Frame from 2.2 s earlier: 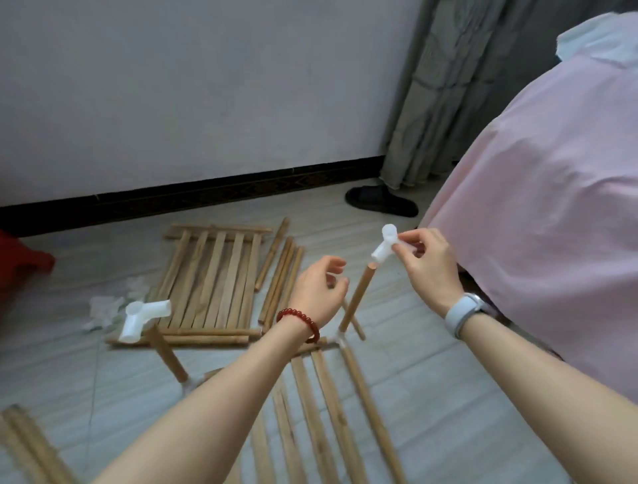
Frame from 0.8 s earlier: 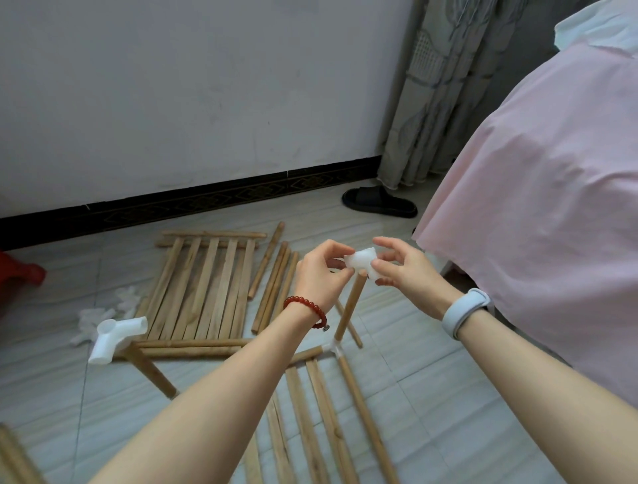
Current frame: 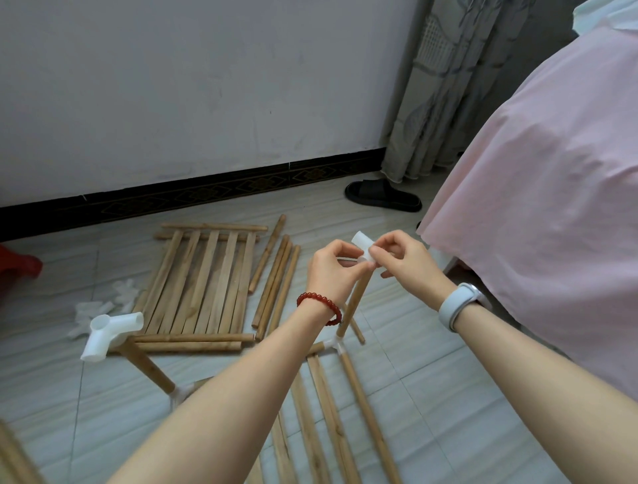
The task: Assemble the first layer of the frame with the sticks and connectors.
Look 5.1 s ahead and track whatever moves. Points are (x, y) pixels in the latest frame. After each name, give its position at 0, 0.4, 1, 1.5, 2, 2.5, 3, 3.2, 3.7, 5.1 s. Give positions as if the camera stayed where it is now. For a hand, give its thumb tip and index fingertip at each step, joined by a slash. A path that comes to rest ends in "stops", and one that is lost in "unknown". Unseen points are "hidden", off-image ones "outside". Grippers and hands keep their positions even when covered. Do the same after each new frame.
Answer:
white plastic corner connector: (364, 247) (372, 255) (372, 258) (374, 267) (369, 258) stops
left hand: (375, 261)/(365, 252) (345, 254)/(351, 246) (365, 253)/(366, 249) (339, 283)/(337, 267) (215, 347)/(227, 336) outside/(72, 476) outside outside outside outside
right hand: (370, 246)/(371, 246) (380, 250)/(368, 237) (379, 257)/(372, 236) (388, 265)/(383, 248) (257, 314)/(244, 289) outside/(102, 478) outside/(125, 480) outside outside outside

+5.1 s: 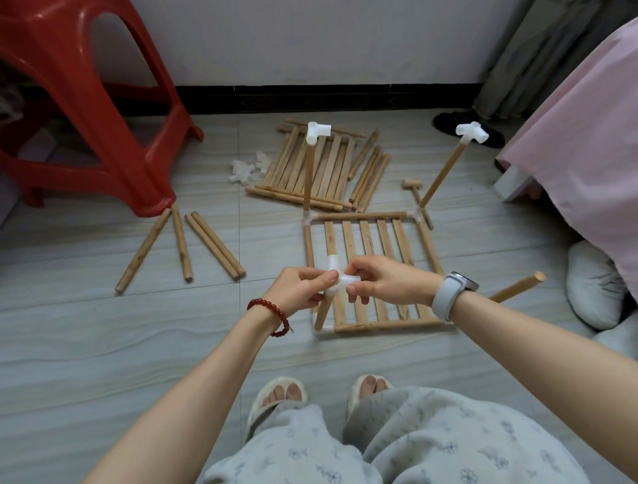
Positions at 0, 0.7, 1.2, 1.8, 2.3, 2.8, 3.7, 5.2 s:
white plastic corner connector: hidden hidden hidden (235, 176) (234, 178) (247, 189) (570, 215) (564, 263)
left hand: (337, 271)/(338, 278) (304, 254)/(303, 254) (232, 206)/(230, 198) (254, 227)/(236, 205) (253, 228)/(236, 206) (250, 227)/(239, 216) (499, 186)/(498, 184) (518, 268)/(524, 270)
right hand: (342, 286)/(341, 284) (327, 259)/(326, 246) (268, 188)/(264, 188) (238, 183)/(237, 175) (242, 187)/(237, 182) (240, 188)/(243, 186) (562, 207)/(570, 199) (563, 274)/(546, 259)

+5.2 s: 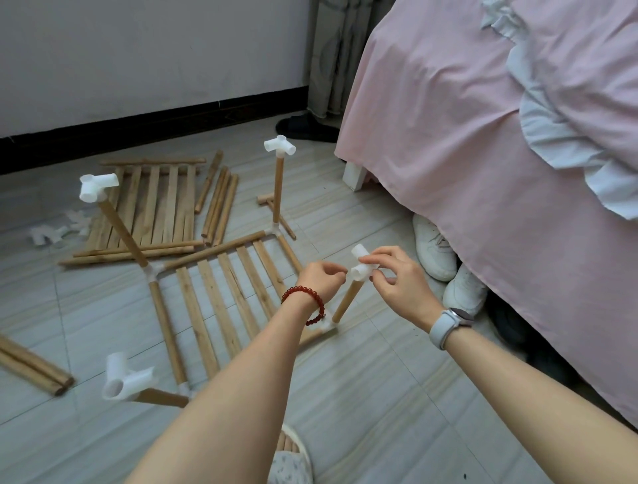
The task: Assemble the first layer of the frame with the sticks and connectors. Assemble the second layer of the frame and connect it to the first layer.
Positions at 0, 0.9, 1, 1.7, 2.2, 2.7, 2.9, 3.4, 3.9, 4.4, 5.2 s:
slatted wooden shelf panel: (148, 207) (148, 207) (148, 207) (148, 207) (148, 207) (152, 207) (151, 202) (143, 162) (146, 106) (80, 67) (143, 191)
left hand: (341, 274)/(350, 271) (354, 291)/(366, 279) (354, 293)/(356, 283) (85, 194)/(110, 189) (101, 260)/(97, 249) (128, 229)/(129, 231) (127, 232)/(128, 235) (96, 241)/(87, 230) outside/(3, 147) outside/(6, 83) outside
right hand: (374, 268)/(358, 259) (362, 271)/(359, 274) (363, 269)/(361, 272) (209, 232)/(203, 237) (194, 236)/(193, 236) (197, 243)/(196, 242) (189, 234)/(188, 233) (163, 150)/(160, 151) (143, 7)/(131, 8) outside (239, 205)/(236, 192)

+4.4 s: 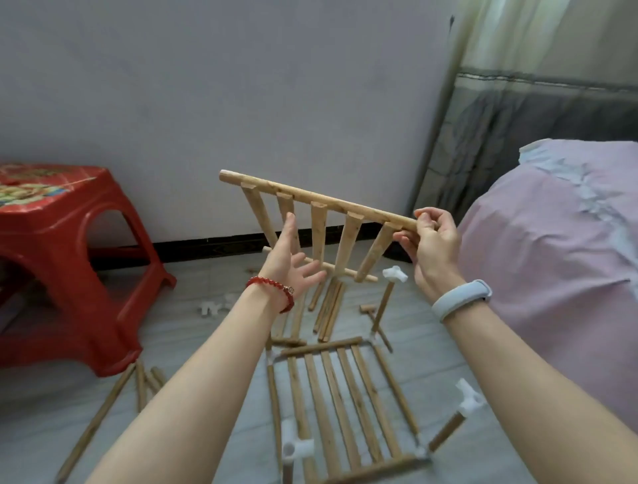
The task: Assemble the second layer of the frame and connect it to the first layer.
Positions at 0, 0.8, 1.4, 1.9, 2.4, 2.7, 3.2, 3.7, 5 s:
white plastic corner connector: (395, 274) (395, 274) (395, 274) (395, 274) (395, 274) (403, 284) (400, 289) (392, 288) (392, 289)
white plastic corner connector: (294, 444) (294, 444) (294, 444) (294, 444) (298, 456) (254, 425) (239, 423) (238, 432) (232, 432)
slatted wooden shelf panel: (319, 234) (335, 313) (349, 333) (368, 322) (391, 348) (375, 346) (342, 341) (336, 339) (325, 338)
slatted wooden frame with upright posts: (344, 407) (344, 407) (344, 407) (344, 407) (344, 407) (335, 412) (322, 422) (321, 421) (319, 415)
left hand: (296, 216)/(292, 244) (291, 276)/(288, 277) (276, 291)/(285, 302) (275, 304)/(286, 314) (311, 428)/(292, 436) (268, 400)/(256, 413) (244, 392)/(240, 414) (220, 378)/(237, 399) (238, 372)/(240, 380)
right hand: (426, 213)/(418, 212) (417, 336)/(410, 325) (342, 421)/(332, 342) (353, 395)/(334, 339) (352, 398)/(348, 348) (334, 393)/(330, 345) (304, 392)/(299, 346) (301, 393)/(294, 346) (290, 399)/(284, 345)

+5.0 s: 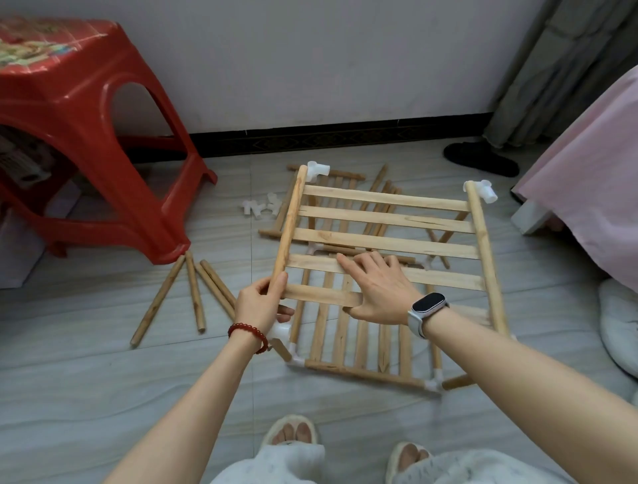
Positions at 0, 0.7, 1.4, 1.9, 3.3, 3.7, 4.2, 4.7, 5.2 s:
white plastic corner connector: (482, 190) (531, 201) stops
white plastic corner connector: (279, 330) (321, 334) stops
white plastic corner connector: hidden (499, 359) (500, 358) (494, 364) (494, 371) (489, 374) (496, 375) (504, 377) (501, 387)
slatted wooden shelf panel: (384, 245) (376, 251) (379, 248) (377, 248) (388, 248) (390, 247) (391, 246) (396, 247) (396, 249)
slatted wooden frame with upright posts: (366, 319) (383, 324) stops
left hand: (284, 271)/(286, 280) (432, 302)/(426, 274) (447, 312)/(436, 298) (447, 312)/(436, 298) (461, 314)/(455, 297) (460, 317)/(457, 299) (459, 324)/(451, 312) (469, 316)/(463, 300) (467, 319)/(459, 306)
right hand: (340, 304)/(335, 248) (497, 319)/(486, 327) (520, 314)/(483, 319) (514, 320)/(480, 319) (521, 317)/(470, 321) (489, 317)/(473, 328) (513, 324)/(488, 341) (550, 336)/(510, 338) (525, 329)/(500, 353)

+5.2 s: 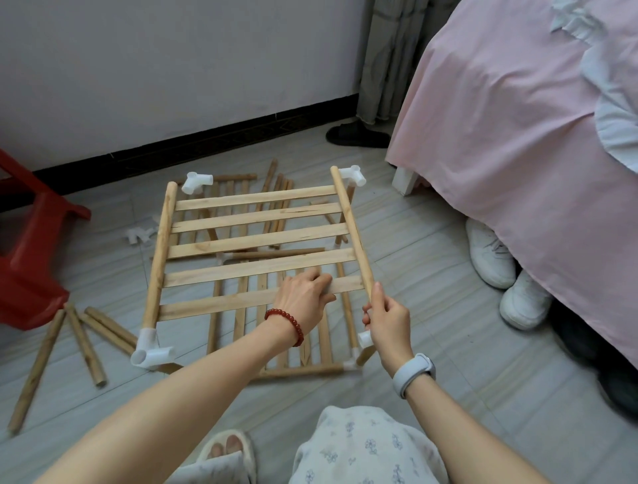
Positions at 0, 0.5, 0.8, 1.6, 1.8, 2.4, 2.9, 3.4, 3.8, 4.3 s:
white plastic corner connector: (352, 176) (352, 176) (352, 176) (304, 156) (279, 143) (233, 150) (229, 173) stops
white plastic corner connector: (150, 352) (150, 352) (150, 352) (207, 398) (288, 370) (323, 362) (406, 338) stops
white plastic corner connector: (367, 336) (367, 324) (370, 326) (392, 285) (387, 268) (366, 202) (360, 199) stops
slatted wooden shelf panel: (259, 242) (255, 250) (254, 253) (264, 267) (273, 255) (277, 251) (297, 265) (304, 267) stops
slatted wooden frame with upright posts: (284, 314) (284, 314) (284, 314) (275, 320) (288, 304) (268, 307) (285, 318) stops
left hand: (334, 286)/(330, 276) (338, 293)/(332, 284) (350, 320)/(333, 289) (283, 249)/(280, 233) (223, 228)/(218, 213) (162, 267)/(173, 259) (190, 299)/(197, 301) stops
right hand: (377, 280)/(362, 307) (401, 283)/(372, 293) (380, 274)/(365, 287) (363, 241)/(370, 253) (365, 211)/(359, 198) (239, 331)/(213, 304) (222, 341)/(227, 329) (231, 338)/(230, 328) (229, 334)/(225, 322) (226, 336)/(237, 319)

